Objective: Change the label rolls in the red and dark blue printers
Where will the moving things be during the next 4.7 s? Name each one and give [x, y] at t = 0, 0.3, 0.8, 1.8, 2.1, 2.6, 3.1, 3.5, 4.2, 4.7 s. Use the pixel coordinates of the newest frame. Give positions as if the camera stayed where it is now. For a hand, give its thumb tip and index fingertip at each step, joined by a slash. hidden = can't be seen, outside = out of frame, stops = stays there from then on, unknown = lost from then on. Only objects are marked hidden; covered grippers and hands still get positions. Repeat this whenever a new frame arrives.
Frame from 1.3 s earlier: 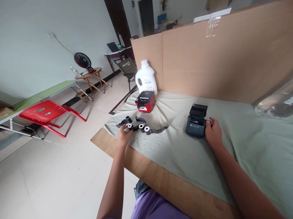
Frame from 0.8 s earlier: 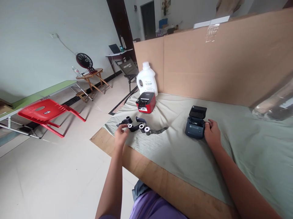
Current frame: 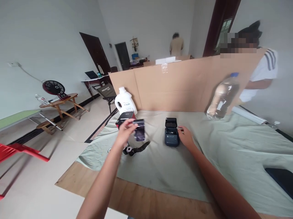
black label roll: [139, 124] [170, 127] [171, 131] [172, 130] [172, 131] hidden hidden hidden hidden hidden
left hand: [137, 125]/[134, 121] [172, 128]/[167, 125] [172, 140]/[167, 132] [169, 135]/[172, 132] [169, 137]/[172, 135] [170, 138]/[172, 137] [172, 142]/[172, 141] [169, 133]/[171, 132] stops
right hand: [179, 129]/[177, 127] [175, 127]/[172, 126] [174, 129]/[173, 127] [175, 125]/[173, 124] [175, 129]/[172, 127] [172, 122]/[175, 117] [173, 132]/[171, 130] [173, 132]/[172, 127] [173, 132]/[175, 129] unknown

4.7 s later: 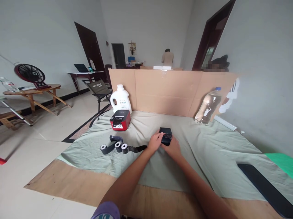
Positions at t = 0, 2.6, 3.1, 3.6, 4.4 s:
dark blue label printer: [166, 136] [210, 131] stops
red and black label printer: [120, 120] [121, 119] [154, 119] [164, 136] [165, 137]
black label roll: [104, 148] [104, 148] [104, 148] [104, 148] [112, 156]
left hand: [162, 133]/[166, 133] [114, 119]/[116, 119] [146, 119]/[146, 114] [157, 138]/[154, 130] [115, 154]/[113, 146]

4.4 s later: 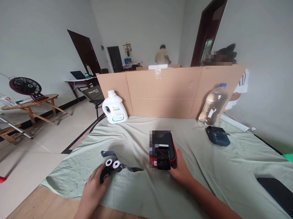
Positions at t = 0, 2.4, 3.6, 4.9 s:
black label roll: [104, 175] [88, 165] stops
black label roll: hidden hidden [164, 142] [119, 141]
left hand: [107, 174]/[106, 164] [97, 155]/[99, 154] [161, 146]/[164, 146] [97, 153]/[98, 148]

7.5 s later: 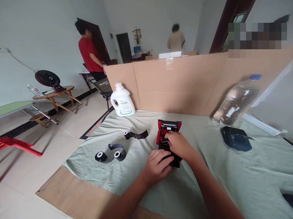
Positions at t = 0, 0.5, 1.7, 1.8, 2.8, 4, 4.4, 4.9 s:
left hand: [170, 164]/[174, 158] [168, 159]/[172, 156] [165, 160]/[170, 159] [165, 160]/[169, 158] [155, 150]/[158, 143] [158, 143]/[161, 130] [158, 144]/[161, 130] [158, 144]/[163, 132]
right hand: [172, 141]/[166, 140] [170, 140]/[165, 140] [179, 137]/[181, 128] [179, 142]/[180, 131] [181, 144]/[179, 136] stops

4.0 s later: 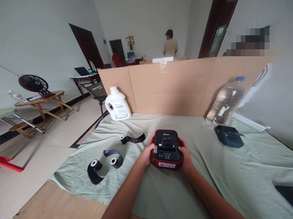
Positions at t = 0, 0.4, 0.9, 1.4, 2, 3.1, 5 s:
red and black label printer: [167, 149] [167, 149] [167, 150] [167, 149] [167, 150] [166, 150] [120, 125]
black label roll: [123, 140] [123, 140] [123, 140] [123, 140] [123, 140] [124, 141] [125, 150]
left hand: [157, 146]/[159, 132] [156, 147]/[158, 132] [156, 147]/[160, 135] [156, 147]/[159, 133] [156, 146]/[158, 134] [125, 141]/[124, 139] [112, 124]/[112, 119]
right hand: [178, 147]/[176, 138] [178, 147]/[177, 138] [179, 146]/[177, 138] [178, 147]/[177, 138] [179, 146]/[177, 138] [179, 146]/[177, 138] [123, 130]/[124, 125]

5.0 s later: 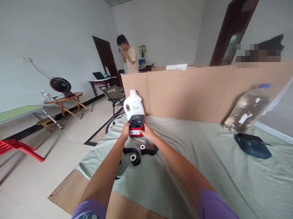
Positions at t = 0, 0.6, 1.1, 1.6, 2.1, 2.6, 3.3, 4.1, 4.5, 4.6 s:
dark blue label printer: [253, 146] [253, 146] [239, 142] [191, 151] [188, 153] [189, 157] stops
left hand: [131, 124]/[130, 120] [196, 206]/[206, 190] [193, 210]/[205, 193] [196, 217]/[202, 196] [197, 218]/[204, 199] [176, 153]/[177, 152] [180, 149]/[178, 145] stops
right hand: [141, 131]/[141, 126] [255, 163]/[268, 162] [229, 147]/[246, 147] [186, 156]/[199, 156] [181, 159]/[196, 158] [186, 168]/[196, 152] [188, 168]/[196, 153] stops

